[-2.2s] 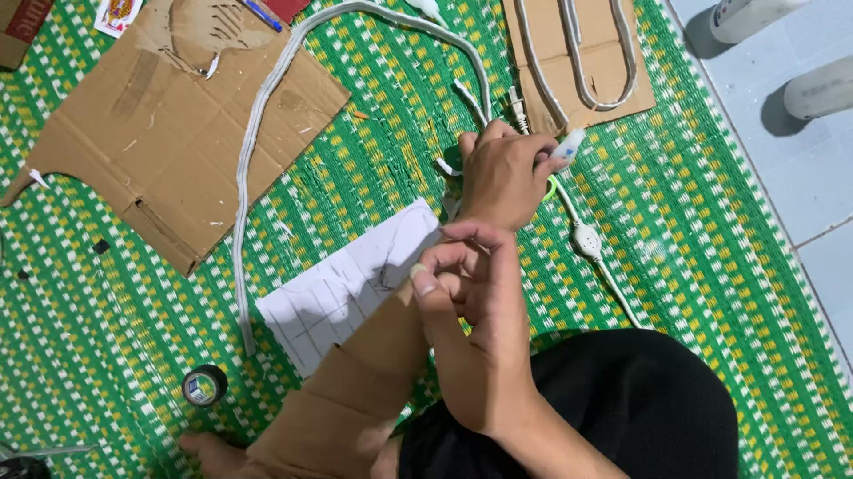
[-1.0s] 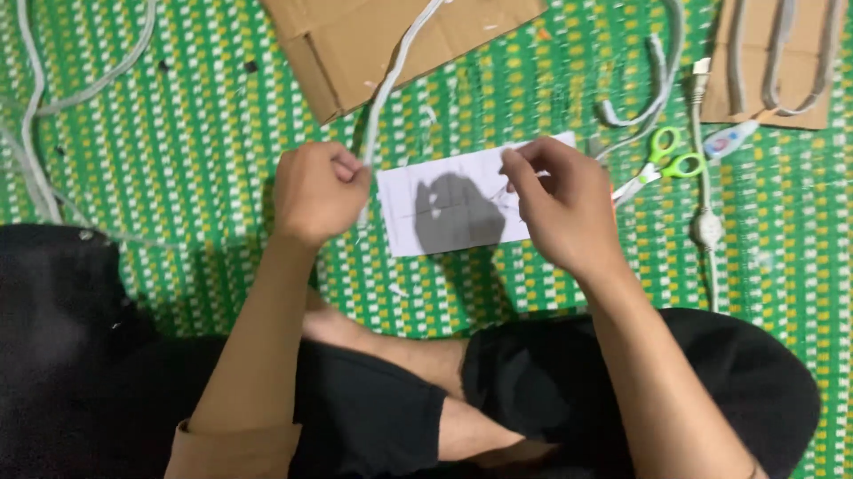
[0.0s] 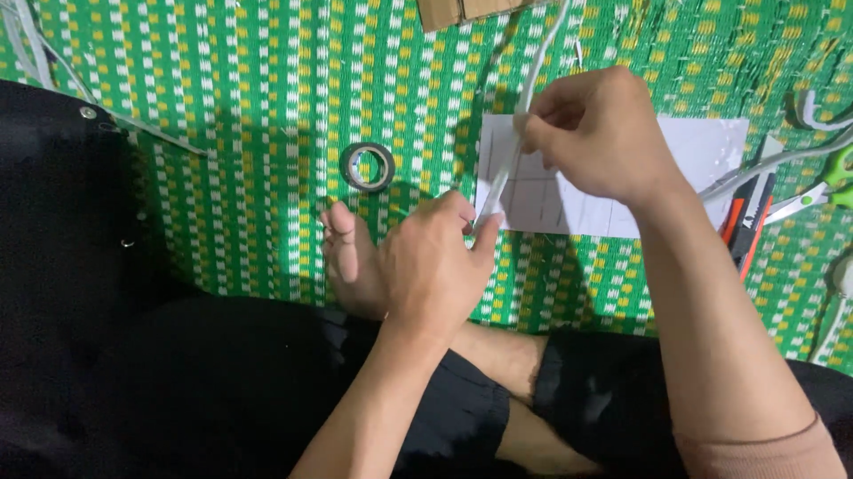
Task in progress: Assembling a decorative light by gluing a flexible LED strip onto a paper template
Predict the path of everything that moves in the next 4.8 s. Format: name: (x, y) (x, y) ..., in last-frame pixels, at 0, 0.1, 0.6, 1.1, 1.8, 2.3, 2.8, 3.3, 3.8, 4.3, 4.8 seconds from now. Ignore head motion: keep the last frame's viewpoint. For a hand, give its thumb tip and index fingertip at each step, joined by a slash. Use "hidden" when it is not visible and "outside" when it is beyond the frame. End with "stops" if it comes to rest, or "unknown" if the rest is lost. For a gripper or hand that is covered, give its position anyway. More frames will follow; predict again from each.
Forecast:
long white flexible LED strip: (525, 100) (531, 93) (555, 89) (528, 88) (523, 95) (518, 99) (517, 96) (529, 83) (533, 55) (530, 63) (539, 52)
left hand: (489, 220)/(462, 229) (495, 224)/(472, 231) (494, 223)/(476, 228) (498, 220)/(485, 239) (492, 220)/(481, 235) (492, 219)/(479, 235) (492, 216)/(483, 233) (510, 206)/(481, 231) (509, 85)/(490, 93) (498, 91)/(486, 98) (506, 89)/(490, 103)
right hand: (536, 129)/(529, 133) (533, 118)/(536, 132) (550, 104)/(553, 128) (509, 135)/(522, 135) (511, 137)/(524, 140) (507, 138)/(520, 135) (492, 138)/(560, 125) (496, 141)/(560, 127) (494, 140)/(558, 134) (503, 136)/(550, 132) (524, 129)/(545, 137)

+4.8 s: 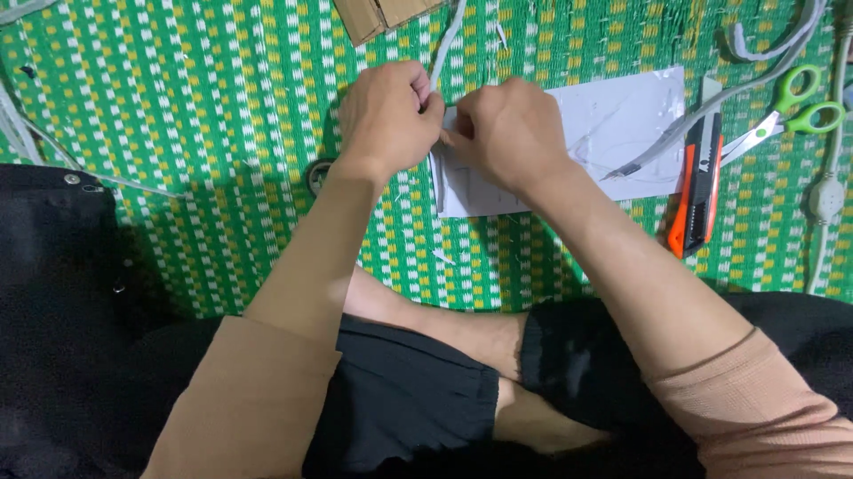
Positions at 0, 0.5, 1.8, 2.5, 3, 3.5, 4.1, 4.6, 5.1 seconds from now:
left hand: (429, 99)/(415, 115) (428, 100)/(414, 117) (439, 117)/(429, 138) (442, 115)/(434, 125) (425, 89)/(401, 112) (444, 128)/(414, 133) (448, 127)/(415, 134) (450, 126)/(417, 134) (454, 149)/(417, 136)
right hand: (453, 132)/(475, 135) (442, 209)/(470, 221) (451, 192)/(467, 206) (449, 197)/(460, 201) (453, 195)/(465, 206) (449, 194)/(462, 204) (449, 172)/(489, 193) (442, 176)/(492, 198) (442, 188)/(490, 207)

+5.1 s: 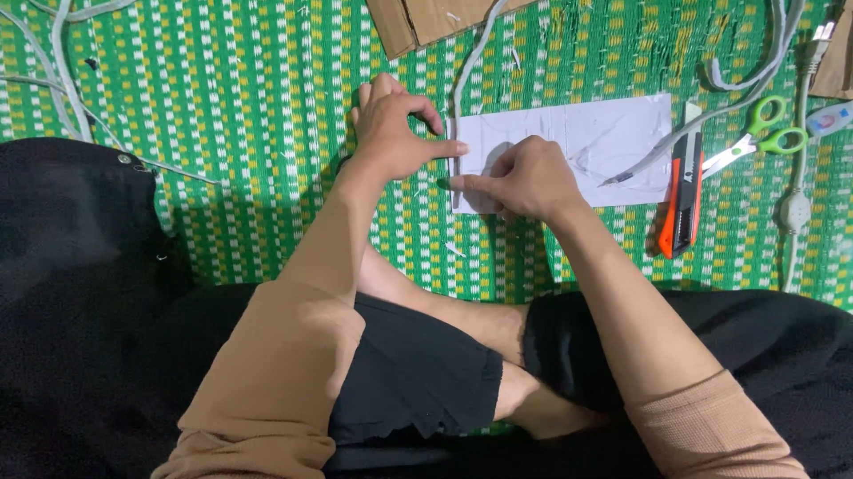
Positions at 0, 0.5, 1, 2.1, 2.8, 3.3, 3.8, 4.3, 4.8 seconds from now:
long white flexible LED strip: (462, 77) (461, 81) (462, 82) outside (486, 27) (469, 63) (463, 73) (466, 66) (489, 27)
orange and black utility knife: (684, 184) (684, 184) (684, 184) (759, 215) hidden hidden hidden hidden outside
left hand: (466, 152)/(434, 139) (462, 138)/(431, 136) (465, 131)/(427, 137) (464, 138)/(429, 139) (462, 131)/(435, 131) (462, 131)/(430, 131) (462, 130)/(427, 131) (458, 143)/(432, 131) (457, 143)/(437, 131)
right hand: (455, 183)/(497, 203) (454, 186)/(499, 196) (456, 191)/(499, 195) (749, 208)/(775, 217) (573, 167)/(592, 197) (457, 201)/(503, 223) (454, 206)/(497, 227) (451, 202)/(495, 228) (458, 196)/(491, 217)

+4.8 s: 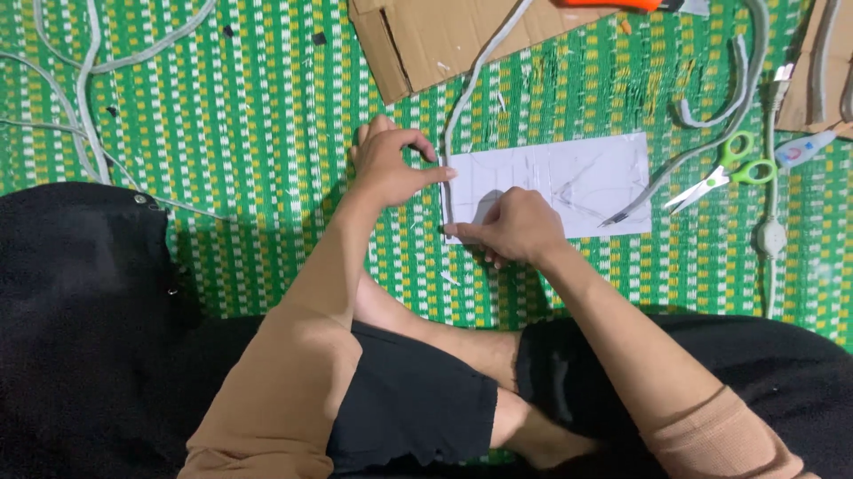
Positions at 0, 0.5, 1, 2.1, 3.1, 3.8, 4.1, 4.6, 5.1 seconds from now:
long white flexible LED strip: (477, 69) (499, 18) (492, 5) (541, 157) (550, 160) (523, 203) (523, 218) (582, 194) (601, 196)
white paper template: (548, 186) (548, 186) (548, 186) (535, 214) (557, 198) (563, 169) (567, 185) stops
left hand: (450, 173)/(431, 162) (455, 166)/(424, 158) (451, 164)/(425, 152) (452, 220)/(444, 155) (475, 250)/(442, 160) (493, 237)/(443, 157) (491, 241)/(455, 135) (491, 245)/(452, 132) (489, 246)/(464, 130)
right hand: (452, 224)/(483, 243) outside outside (568, 197)/(576, 198) (577, 197)/(589, 202) (537, 237)/(556, 255) (535, 256)/(562, 270) (614, 246)/(662, 267) (630, 262)/(675, 249)

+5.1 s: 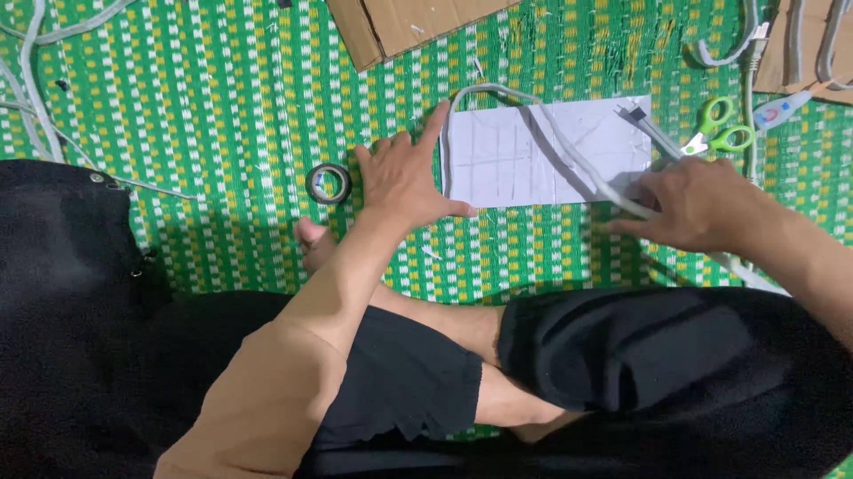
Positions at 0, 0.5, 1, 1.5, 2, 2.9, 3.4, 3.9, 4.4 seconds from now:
long white flexible LED strip: (580, 162) (563, 203) (542, 222) (524, 240) (531, 255) (462, 146) (462, 150) (507, 262) (508, 262)
left hand: (470, 217)/(442, 96) (477, 213)/(433, 108) (479, 212)/(435, 115) (472, 190)/(437, 113) (444, 140)/(451, 114) (447, 138)/(448, 112) (448, 139)/(449, 111) (465, 162)/(448, 107) (463, 161)/(460, 103)
right hand: (609, 228)/(651, 214) (564, 175)/(634, 156) (517, 146)/(531, 140) (492, 177)/(512, 180) (483, 190)/(490, 191) (460, 197)/(476, 198) (452, 202)/(473, 191) (454, 199)/(469, 190) (460, 214)/(469, 195)

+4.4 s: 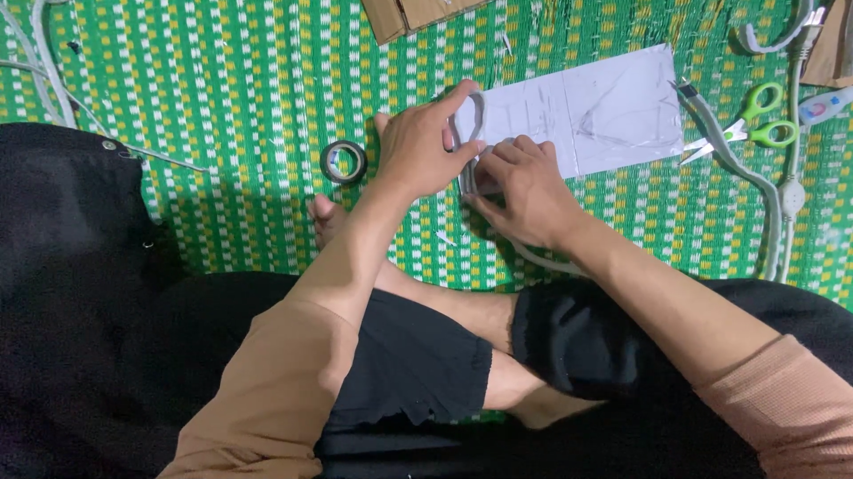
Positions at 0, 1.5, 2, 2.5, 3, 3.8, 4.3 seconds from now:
small white glue bottle: (824, 105) (824, 105) (824, 105) (824, 105) (824, 105) (806, 105) outside
left hand: (477, 144)/(477, 83) (473, 149)/(472, 87) (466, 156)/(477, 88) (461, 159)/(474, 90) (464, 166)/(472, 86) (456, 166)/(463, 91) (456, 167)/(458, 90)
right hand: (473, 199)/(483, 180) (473, 176)/(486, 171) (470, 172)/(485, 170) (464, 205)/(479, 178) (679, 125)/(712, 132) (784, 113)/(823, 118) (835, 83)/outside

